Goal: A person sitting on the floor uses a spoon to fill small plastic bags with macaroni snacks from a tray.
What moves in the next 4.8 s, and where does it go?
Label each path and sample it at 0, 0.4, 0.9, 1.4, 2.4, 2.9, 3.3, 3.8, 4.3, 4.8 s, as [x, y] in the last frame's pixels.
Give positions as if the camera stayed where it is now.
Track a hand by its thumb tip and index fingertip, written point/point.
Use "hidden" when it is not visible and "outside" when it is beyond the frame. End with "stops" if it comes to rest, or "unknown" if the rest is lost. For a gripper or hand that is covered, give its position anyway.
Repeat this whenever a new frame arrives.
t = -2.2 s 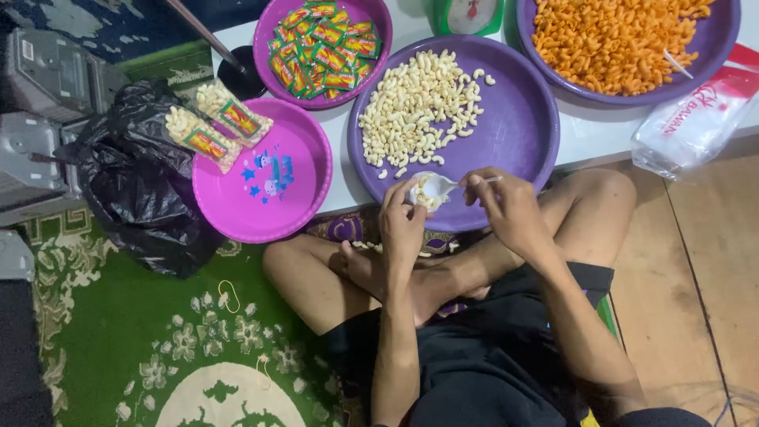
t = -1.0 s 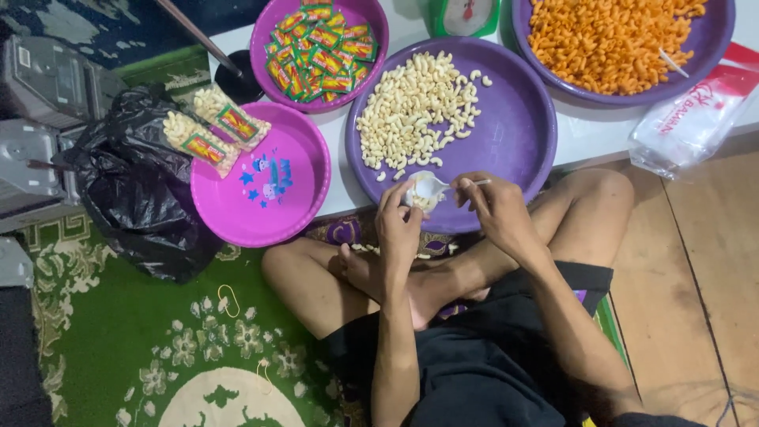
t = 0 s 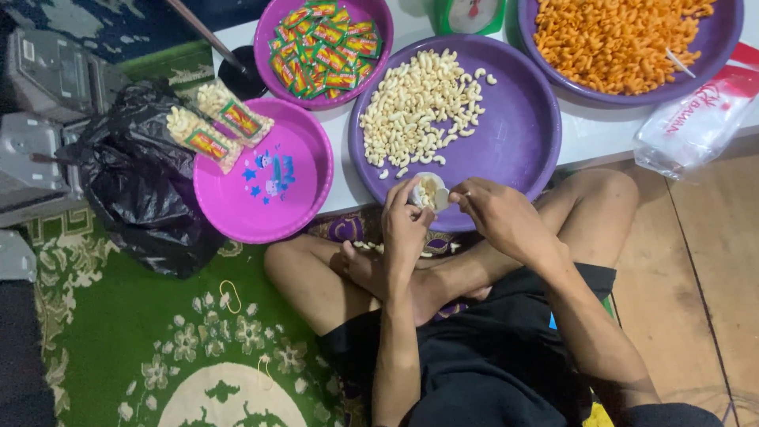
white plastic spoon: [448, 197] [446, 186] [450, 182] [454, 185] [453, 193] [456, 189] [453, 197] [451, 197] [452, 190] [456, 190]
right hand: [455, 201]/[466, 208] [451, 188]/[454, 191] [458, 177]/[456, 183] [465, 182]/[456, 189] [464, 191]/[458, 201] [467, 196]/[456, 190] [467, 211]/[457, 203] [460, 198]/[462, 200] [459, 189]/[460, 192] [468, 184]/[463, 191]

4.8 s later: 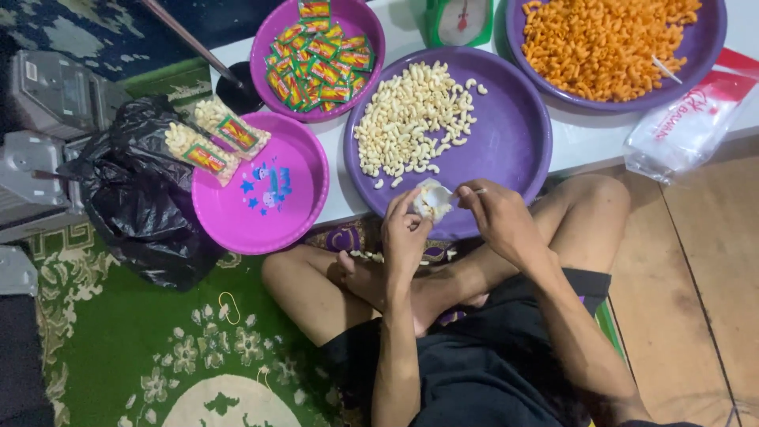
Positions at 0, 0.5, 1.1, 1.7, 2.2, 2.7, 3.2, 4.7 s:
white plastic spoon: [453, 196] [452, 199] [472, 131] [465, 139] [469, 138] [479, 149] [463, 194] [462, 195]
left hand: [429, 221]/[420, 189] [425, 220]/[415, 188] [410, 207]/[408, 188] [414, 207]/[413, 191] [426, 204]/[421, 185] [424, 205]/[422, 185] [428, 210]/[423, 186] [428, 221]/[428, 186]
right hand: [464, 190]/[460, 197] [464, 196]/[459, 205] [492, 125]/[483, 133] [488, 133]/[477, 135] [494, 136]/[482, 135] [511, 141]/[496, 145] [481, 207]/[472, 205] [474, 199]/[481, 209]

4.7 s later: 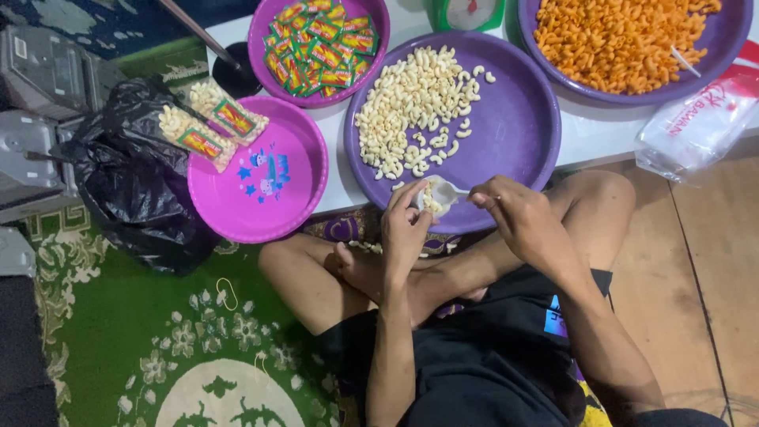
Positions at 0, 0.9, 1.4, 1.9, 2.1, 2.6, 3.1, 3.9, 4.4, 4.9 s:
white plastic spoon: [463, 192] [460, 190] [464, 196] [466, 190] [464, 186] [465, 192] [464, 188] [451, 114] [469, 122] [483, 127]
right hand: [475, 197]/[483, 208] [476, 203]/[468, 199] [484, 205]/[470, 198] [483, 199]/[478, 201] [478, 194]/[474, 196] [476, 193]/[481, 206] [473, 189]/[475, 203] [469, 100]/[454, 112] [498, 115]/[482, 117] [514, 122]/[497, 125]

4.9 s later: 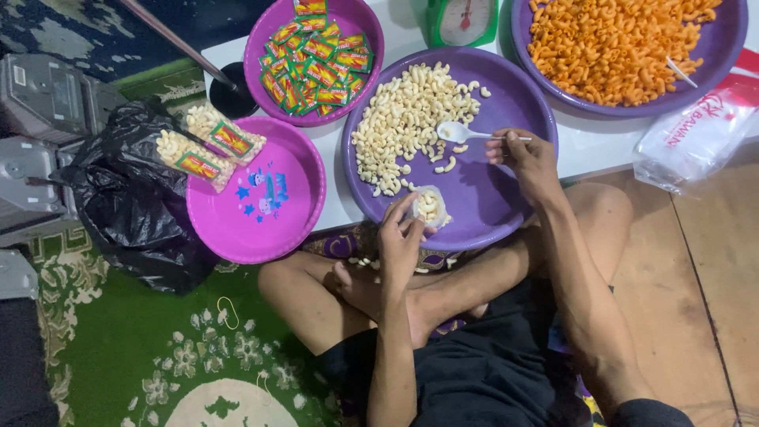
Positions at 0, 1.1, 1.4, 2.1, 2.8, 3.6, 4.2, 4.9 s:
white plastic spoon: [480, 135] [468, 197] [463, 203] [460, 197] [477, 179] [467, 115] [486, 131] [469, 191]
right hand: [512, 130]/[495, 132] [484, 194]/[477, 204] [475, 194]/[473, 206] [473, 183]/[472, 203] [504, 167]/[494, 178] [483, 109]/[473, 112] [511, 128]/[498, 129] [488, 193]/[477, 193]

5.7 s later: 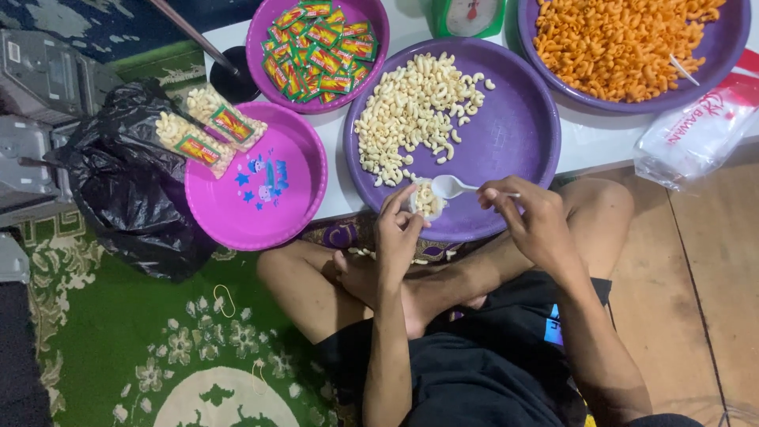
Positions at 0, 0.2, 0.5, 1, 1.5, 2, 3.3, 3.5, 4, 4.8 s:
white plastic spoon: [473, 189] [496, 158] [479, 148] [470, 125] [480, 134] [485, 163] [484, 145] [451, 130] [477, 129] [468, 191]
right hand: [487, 192]/[477, 196] [518, 149]/[505, 168] [501, 124]/[491, 144] [492, 122]/[478, 124] [507, 133]/[495, 133] [517, 153]/[500, 162] [506, 129]/[495, 142] [472, 122]/[459, 127] [502, 130]/[489, 128] [489, 195]/[480, 194]

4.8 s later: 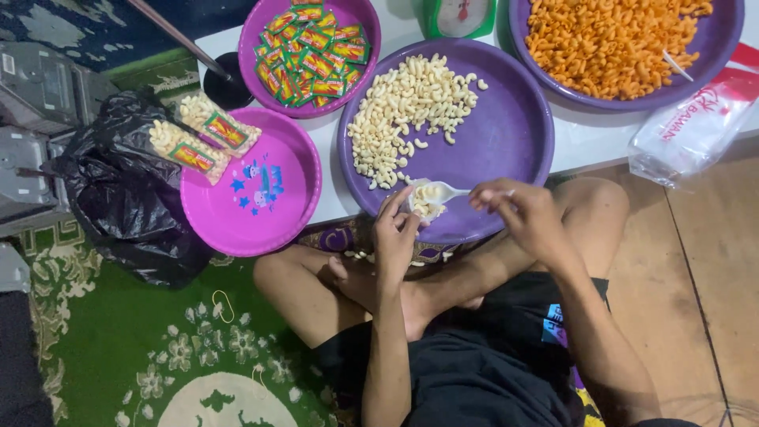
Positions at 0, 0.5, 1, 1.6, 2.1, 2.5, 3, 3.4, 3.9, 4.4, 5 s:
white plastic spoon: [461, 192] [456, 201] [467, 183] [456, 121] [492, 124] [487, 129] [466, 196] [460, 197] [468, 191] stops
right hand: [483, 195]/[474, 195] [475, 206]/[464, 205] [483, 177]/[480, 185] [479, 118]/[465, 123] [518, 126]/[503, 125] [515, 132]/[502, 131] [483, 192]/[476, 198] [474, 206]/[467, 206] [483, 195]/[477, 201] stops

